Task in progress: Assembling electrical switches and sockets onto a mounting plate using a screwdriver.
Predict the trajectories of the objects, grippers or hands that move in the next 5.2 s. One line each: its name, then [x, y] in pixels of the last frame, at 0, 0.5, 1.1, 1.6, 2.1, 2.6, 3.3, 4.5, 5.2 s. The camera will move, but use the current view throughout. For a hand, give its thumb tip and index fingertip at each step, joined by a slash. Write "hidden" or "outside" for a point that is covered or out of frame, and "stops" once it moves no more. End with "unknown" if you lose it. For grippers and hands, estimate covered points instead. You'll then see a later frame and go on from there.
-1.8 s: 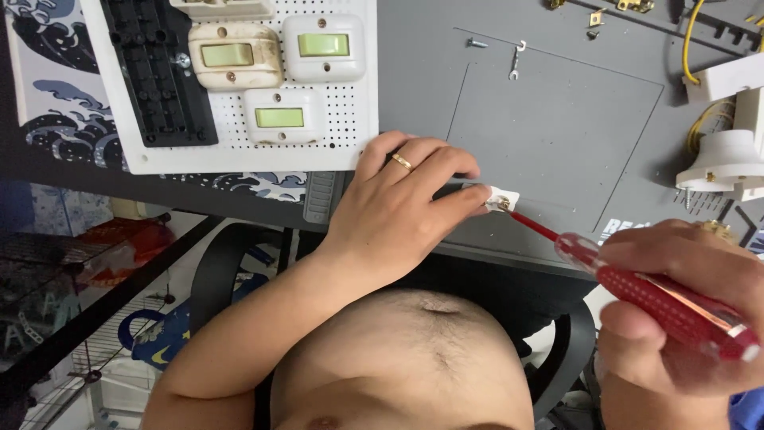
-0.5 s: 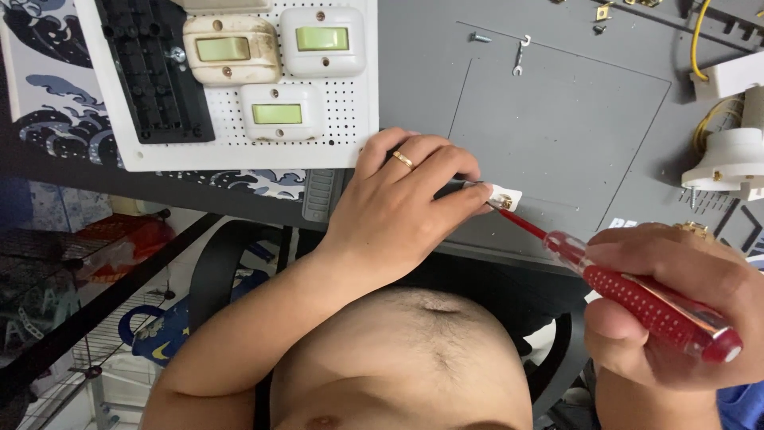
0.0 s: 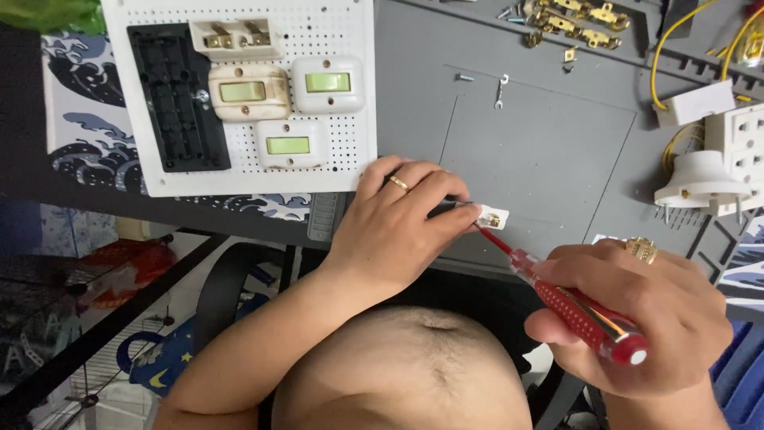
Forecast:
red tester screwdriver: [561, 301] [570, 279] [528, 307] [554, 252] [557, 254] [557, 249] [550, 251] [561, 276] [560, 266]
left hand: [468, 214]/[472, 214] [471, 220]/[465, 213] [457, 210]/[463, 218] [448, 219]/[462, 218] [455, 221]/[460, 219] [457, 219]/[463, 217] [458, 218]/[462, 219] stops
right hand: [534, 324]/[561, 269] [536, 293]/[565, 250] [493, 300]/[499, 269] [540, 238]/[557, 224] [548, 241]/[564, 231] [552, 237]/[566, 223] [548, 243]/[558, 234] [523, 276]/[596, 286] [523, 261]/[569, 257]

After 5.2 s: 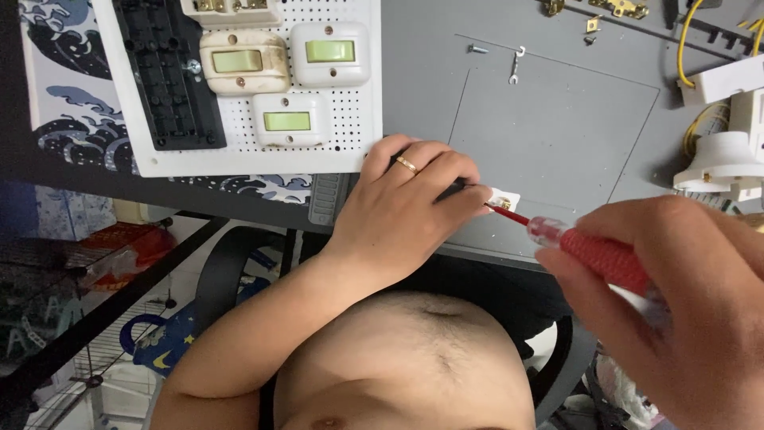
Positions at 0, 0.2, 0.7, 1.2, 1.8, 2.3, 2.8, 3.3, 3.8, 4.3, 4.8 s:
red tester screwdriver: [587, 250] [597, 238] [580, 264] [579, 259] [573, 284] [589, 261] [585, 262] [591, 250] [576, 262] [577, 258] [550, 253]
right hand: [547, 244]/[598, 240] [535, 251]/[627, 255] [532, 273]/[621, 269] [540, 276]/[593, 257] [551, 271]/[580, 254] [552, 257]/[608, 262] [553, 254]/[630, 274] [554, 255]/[643, 289] [553, 258]/[630, 278] [540, 251]/[635, 292] [544, 255]/[587, 253]

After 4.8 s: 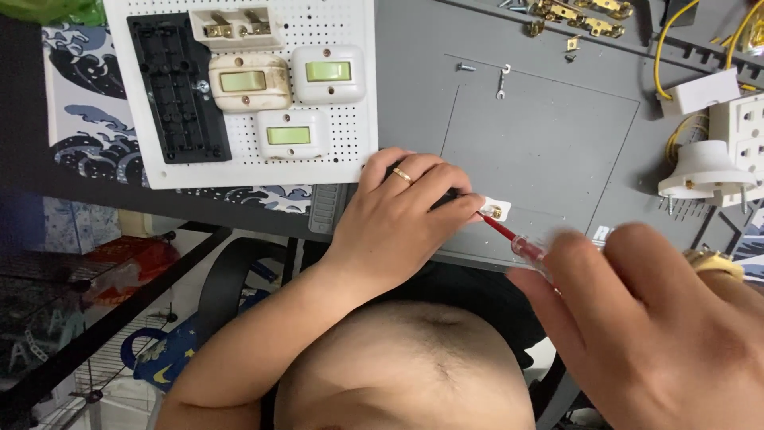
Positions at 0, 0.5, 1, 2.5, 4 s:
red tester screwdriver: [537, 257] [576, 262] [562, 263] [605, 298] [628, 245]
small white socket piece with brass terminals: [492, 209] [492, 211] [495, 212] [514, 203] [518, 200]
left hand: [471, 204]/[471, 205] [475, 208]/[472, 207] [483, 210]/[476, 207] [505, 204]/[499, 188] [511, 183]/[489, 192]
right hand: [531, 258]/[572, 257] [538, 247]/[589, 265] [532, 252]/[579, 266] [579, 298]/[588, 274] [585, 230]/[612, 208]

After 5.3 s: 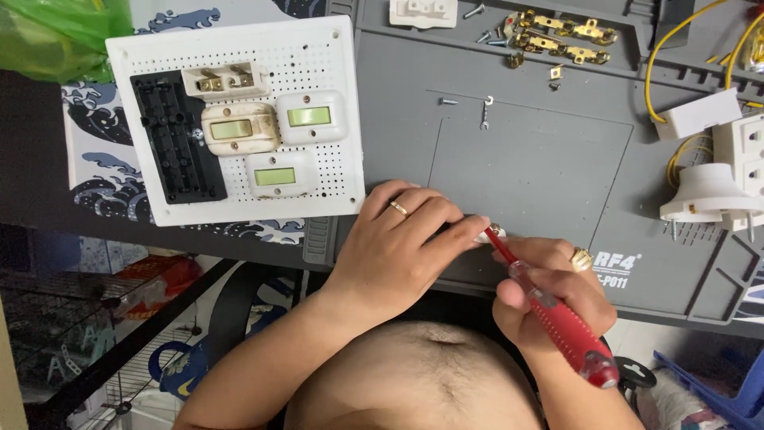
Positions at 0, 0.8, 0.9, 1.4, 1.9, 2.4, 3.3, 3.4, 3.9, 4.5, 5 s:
red tester screwdriver: [553, 311] [586, 307] [588, 306] [579, 306] [578, 308] [564, 321] [552, 325] [553, 325] [557, 329] [554, 312] [559, 307]
right hand: [505, 288]/[532, 284] [548, 294]/[571, 274] [547, 294]/[574, 274] [539, 291]/[561, 268] [534, 292]/[559, 275] [525, 312]/[551, 291] [512, 308]/[536, 301] [513, 309]/[537, 302] [519, 316]/[545, 302] [506, 293]/[532, 284] [509, 284]/[537, 272]

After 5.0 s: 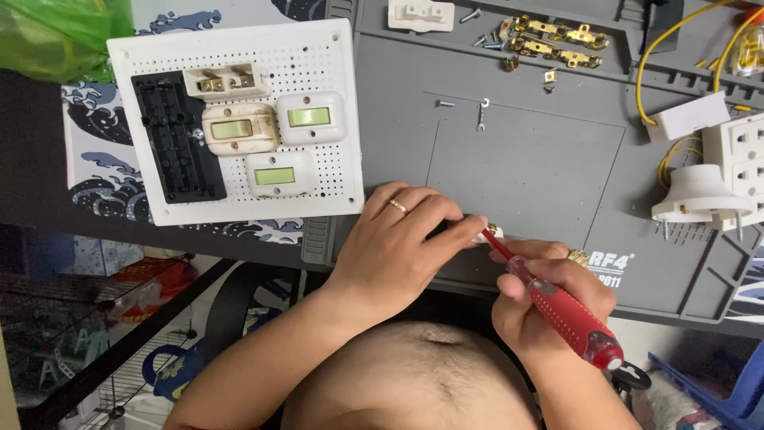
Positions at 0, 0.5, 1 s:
right hand: [506, 282]/[534, 271] [508, 285]/[532, 276] [510, 296]/[537, 289]

